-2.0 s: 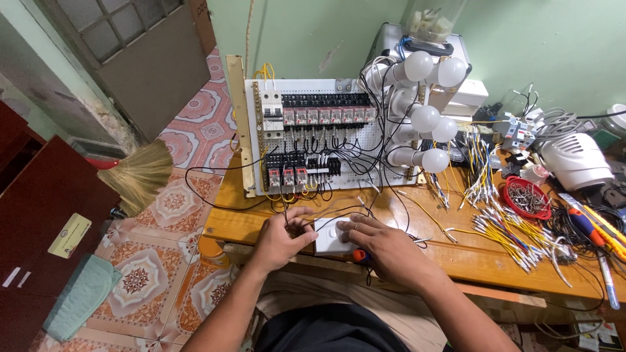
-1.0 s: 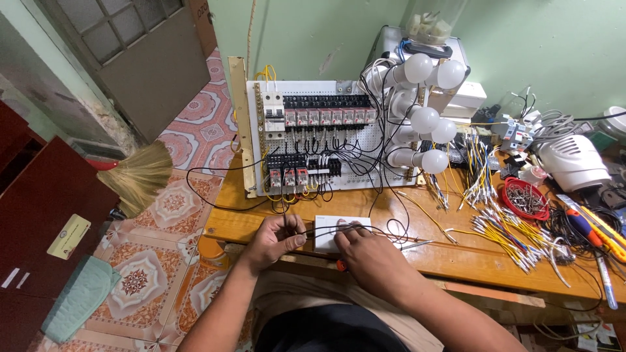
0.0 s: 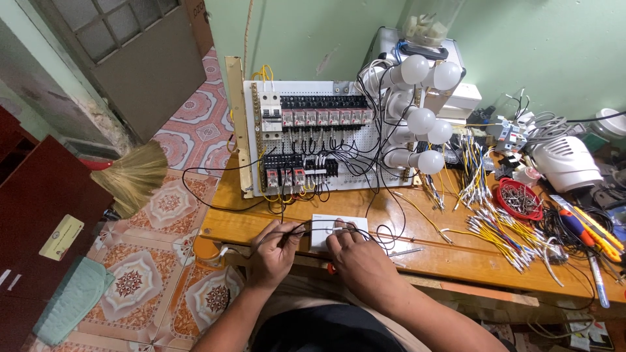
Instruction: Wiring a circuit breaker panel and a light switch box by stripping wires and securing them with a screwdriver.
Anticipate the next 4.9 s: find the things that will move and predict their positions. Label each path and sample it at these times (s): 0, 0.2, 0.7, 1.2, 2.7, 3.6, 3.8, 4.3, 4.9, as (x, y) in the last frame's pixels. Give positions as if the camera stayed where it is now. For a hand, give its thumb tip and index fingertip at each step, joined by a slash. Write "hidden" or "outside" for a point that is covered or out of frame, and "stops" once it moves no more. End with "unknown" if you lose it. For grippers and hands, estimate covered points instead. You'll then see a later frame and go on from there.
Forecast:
white three-switch box: (338, 231) (339, 231) (341, 233) (341, 233) (346, 235) (354, 238) (354, 238) (354, 238) (352, 227)
orange and blue screwdriver: (331, 269) (330, 269) (375, 279) (490, 318) (365, 258) (525, 301) (540, 317) (417, 275) (374, 244)
left hand: (299, 232)/(298, 224) (299, 229)/(293, 225) (313, 226)/(311, 223) (310, 224)/(307, 225) (301, 225)/(304, 224) (304, 223)/(307, 223) (306, 224)/(308, 223) (299, 223)/(303, 222) (299, 232)/(306, 234)
right hand: (344, 258)/(335, 242) (338, 257)/(334, 244) (353, 271)/(341, 253) (455, 285)/(451, 277) (343, 263)/(345, 238) (494, 284)/(496, 278) (504, 300)/(505, 301) (390, 273)/(391, 259) (359, 247)/(359, 229)

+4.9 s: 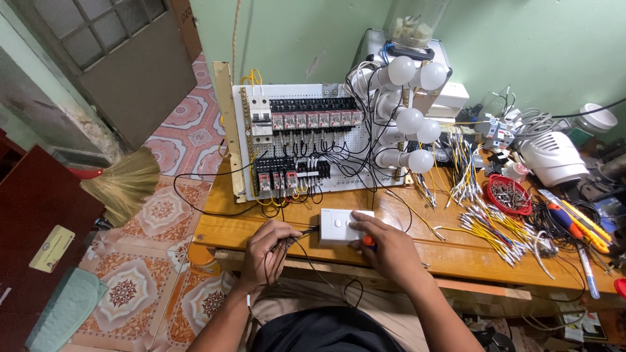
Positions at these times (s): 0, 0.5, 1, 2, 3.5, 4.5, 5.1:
orange and blue screwdriver: (369, 242) (368, 241) (366, 240) (365, 243) (284, 247) (300, 237) (349, 222)
bunch of thin black wires with white tips: (293, 237) (276, 234) (246, 224) (232, 226) (233, 224) (250, 225) (248, 220)
left hand: (293, 232)/(300, 234) (269, 234)/(272, 236) (212, 217)/(217, 218) (173, 219)/(191, 216) (200, 219)/(210, 215) (189, 224)/(210, 224) (186, 207)/(204, 213)
right hand: (353, 245)/(353, 228) (354, 244)/(351, 228) (354, 244)/(351, 228) (352, 245)/(349, 228) (265, 241)/(266, 227) (300, 243)/(297, 233) (340, 221)/(340, 211)

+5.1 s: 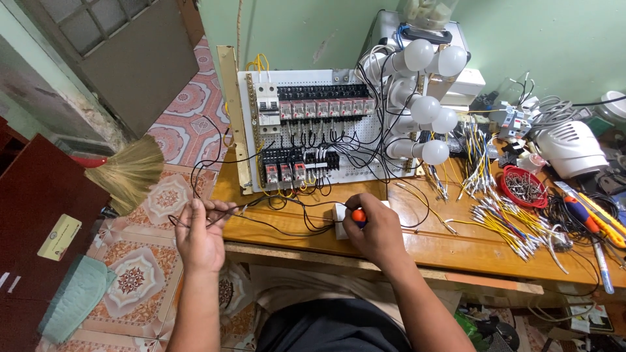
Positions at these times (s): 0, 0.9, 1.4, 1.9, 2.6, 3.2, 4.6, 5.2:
orange and blue screwdriver: (359, 217) (372, 205) (374, 205) (379, 205) (377, 205) (375, 208) (368, 212) (367, 213)
bunch of thin black wires with white tips: (254, 215) (232, 205) (230, 214) (234, 215) (239, 211) (293, 232) (318, 222) (312, 221)
left hand: (191, 202)/(209, 208) (164, 198)/(174, 205) (163, 200)/(174, 202) (169, 207)/(175, 204) (170, 210)/(176, 211) (276, 229)/(275, 218) (320, 202)/(319, 211) (302, 194)/(308, 205)
right hand: (350, 217)/(349, 207) (358, 211)/(357, 204) (359, 213)/(358, 209) (357, 213)/(367, 213) (353, 199)/(361, 214) (351, 205)/(359, 218) (351, 213)/(359, 219) (344, 215)/(352, 216)

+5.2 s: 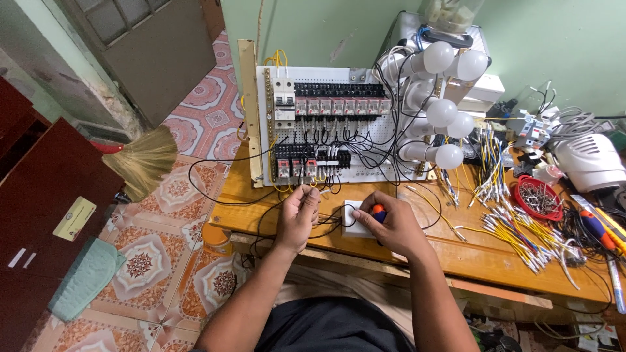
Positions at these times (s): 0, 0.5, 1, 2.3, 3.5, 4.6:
orange and blue screwdriver: (379, 213) (362, 200) (364, 203) (367, 208) (321, 227) hidden
bunch of thin black wires with white tips: (323, 217) (324, 211) (328, 213) (336, 213) (285, 209) (295, 214)
left hand: (314, 190)/(319, 201) (318, 192)/(323, 203) (324, 202)/(324, 209) (339, 221)/(343, 223) (276, 196)/(273, 192) (261, 178)/(260, 180)
right hand: (355, 213)/(363, 215) (340, 195)/(342, 193) (341, 199)/(344, 210) (347, 207)/(346, 209) (299, 231)/(292, 208) (327, 210)/(326, 206)

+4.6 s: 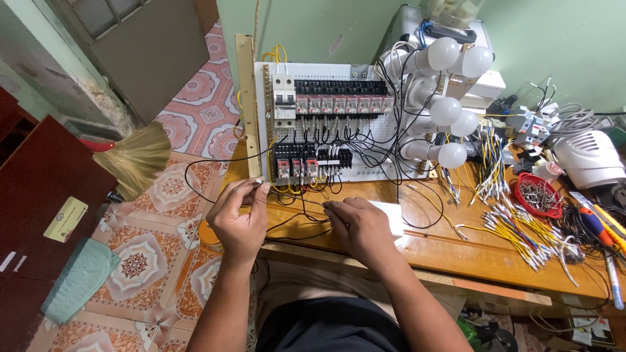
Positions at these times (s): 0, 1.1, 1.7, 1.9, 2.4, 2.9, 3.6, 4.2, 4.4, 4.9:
orange and blue screwdriver: hidden (350, 231) (356, 233) (357, 234) (361, 235) (344, 235) (359, 235) (448, 270) (446, 270) (452, 270)
bunch of thin black wires with white tips: (296, 217) (309, 218) (314, 223) (313, 223) (303, 219) (310, 216) (309, 219) stops
left hand: (261, 181)/(260, 183) (298, 199)/(297, 198) (310, 209)/(306, 207) (311, 209)/(308, 205) (279, 192)/(282, 191) (298, 197)/(301, 190) (295, 197)/(294, 189) (293, 197)/(292, 194) (290, 196)/(290, 194) (283, 197)/(285, 192)
right hand: (328, 212)/(327, 209) (322, 231)/(318, 226) (321, 237)/(319, 232) (318, 246)/(324, 247) (339, 234)/(340, 233) (328, 233)/(329, 232) (336, 236)/(333, 223) (441, 232)/(431, 230) (441, 230)/(432, 228) (457, 227)/(442, 218)

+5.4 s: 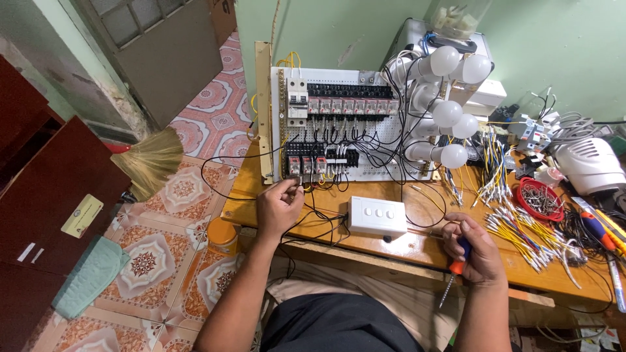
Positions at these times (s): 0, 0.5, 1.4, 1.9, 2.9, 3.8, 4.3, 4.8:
orange and blue screwdriver: (457, 266) (457, 265) (456, 265) (456, 265) (455, 251) stops
right hand: (462, 224)/(448, 215) (461, 226)/(449, 218) (461, 226)/(448, 218) (460, 226)/(448, 218) (473, 217)/(465, 221) stops

